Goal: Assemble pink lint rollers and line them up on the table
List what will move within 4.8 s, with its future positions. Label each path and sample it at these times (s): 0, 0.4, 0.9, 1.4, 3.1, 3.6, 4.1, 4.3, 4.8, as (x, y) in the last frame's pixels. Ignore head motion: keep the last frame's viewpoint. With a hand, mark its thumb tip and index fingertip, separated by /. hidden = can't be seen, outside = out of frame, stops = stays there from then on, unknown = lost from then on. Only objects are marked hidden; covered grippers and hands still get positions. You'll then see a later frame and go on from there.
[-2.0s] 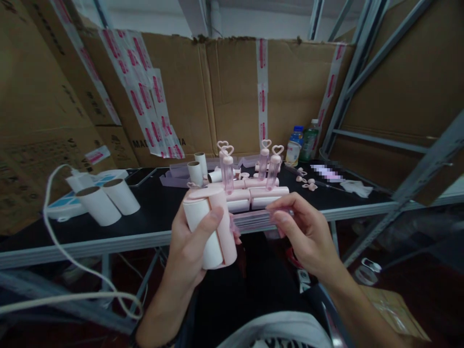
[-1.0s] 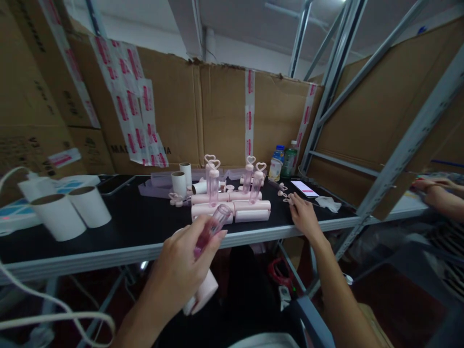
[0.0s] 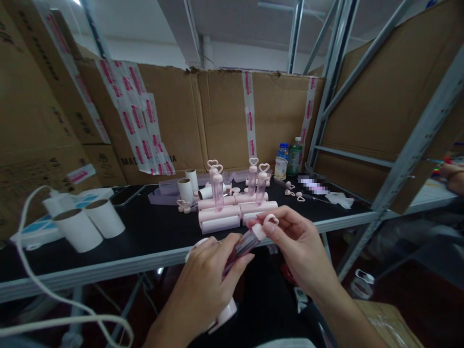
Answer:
pink lint roller with clear handle: (226, 290) (218, 294) (218, 316) (199, 255) (176, 262) (176, 259) (203, 264) (204, 267) (215, 272)
pink heart-shaped handle cap: (265, 226) (262, 234) (265, 239) (262, 227) (128, 193) (11, 278) (49, 281) (22, 309) (33, 327)
translucent pink roller cover: hidden hidden hidden hidden hidden (376, 170) (288, 228) (249, 246) (250, 261)
left hand: (246, 253)/(244, 249) (246, 259)/(245, 261) (252, 262)/(252, 266) (245, 248)/(243, 238) (176, 221)/(165, 222) (119, 244)/(123, 251) (140, 254)/(147, 259) (135, 260)/(144, 267) (163, 266)/(164, 272)
right hand: (261, 227)/(260, 223) (257, 231)/(261, 235) (260, 236)/(265, 238) (258, 219)/(257, 228) unknown

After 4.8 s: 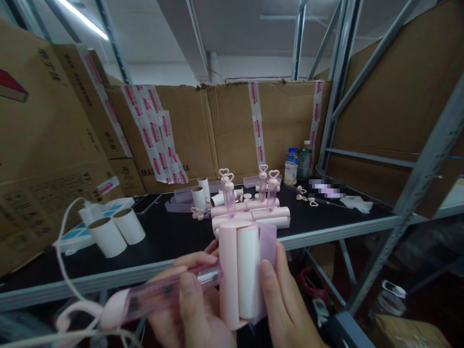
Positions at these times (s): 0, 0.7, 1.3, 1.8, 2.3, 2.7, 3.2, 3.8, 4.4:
pink lint roller with clear handle: (234, 276) (228, 273) (236, 274) (236, 242) (199, 238) (177, 236) (180, 238) (199, 248) (209, 242)
pink heart-shaped handle cap: (93, 315) (101, 289) (129, 269) (169, 207) (169, 195) (168, 190) (165, 191) (188, 202) (200, 197)
translucent pink roller cover: (266, 266) (263, 270) (258, 273) (250, 249) (206, 245) (180, 243) (184, 245) (202, 257) (211, 251)
assembled pink lint roller: (232, 220) (232, 220) (232, 220) (232, 220) (232, 220) (232, 220) (232, 220) (232, 220) (212, 222)
assembled pink lint roller: (271, 217) (271, 217) (271, 217) (271, 217) (271, 217) (271, 219) (269, 220) (264, 223) (250, 227)
left hand: (188, 268)/(189, 273) (170, 269)/(180, 270) (186, 262)/(194, 264) (208, 221)/(206, 223) unknown
right hand: (264, 263)/(262, 238) (259, 269)/(262, 234) (255, 276)/(260, 235) (241, 267)/(256, 228) (281, 217)/(287, 202) (278, 219)/(285, 201) (277, 224)/(279, 206) (274, 226)/(277, 208) (265, 234)/(264, 212)

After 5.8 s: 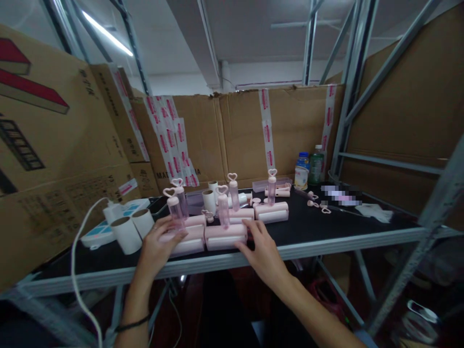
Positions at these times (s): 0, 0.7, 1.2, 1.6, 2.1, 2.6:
assembled pink lint roller: (237, 217) (235, 215) (220, 218) (220, 218) (226, 219) (226, 219)
assembled pink lint roller: (272, 213) (272, 213) (272, 213) (272, 213) (272, 214) (261, 217)
right hand: (241, 241)/(241, 221) (225, 240)/(237, 205) (216, 242)/(222, 215) (224, 243)/(225, 213) (282, 205)/(285, 194) (265, 218)/(263, 206)

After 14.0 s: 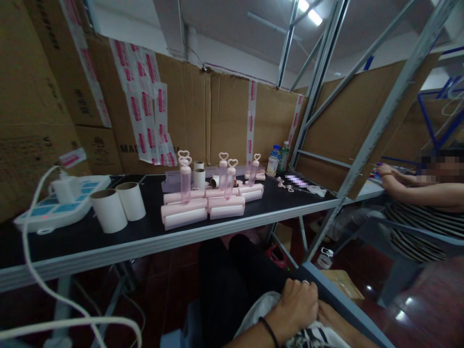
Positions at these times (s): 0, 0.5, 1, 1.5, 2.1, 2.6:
white earbud case: hidden hidden hidden (332, 280) (274, 248) (281, 257)
left hand: (316, 304)/(313, 297) (316, 304)/(312, 296) (316, 302)/(313, 293) (323, 302)/(319, 296) (272, 245)/(277, 241) (288, 252)/(278, 254)

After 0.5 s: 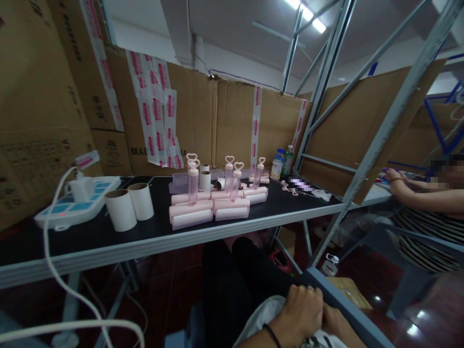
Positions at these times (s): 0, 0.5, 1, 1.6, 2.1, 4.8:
white earbud case: hidden hidden (337, 285) (279, 249) (286, 258) (292, 249)
left hand: (321, 309)/(317, 302) (321, 307)/(318, 298) (329, 307)/(325, 301) (277, 246)/(281, 243) (293, 254)/(283, 256) unknown

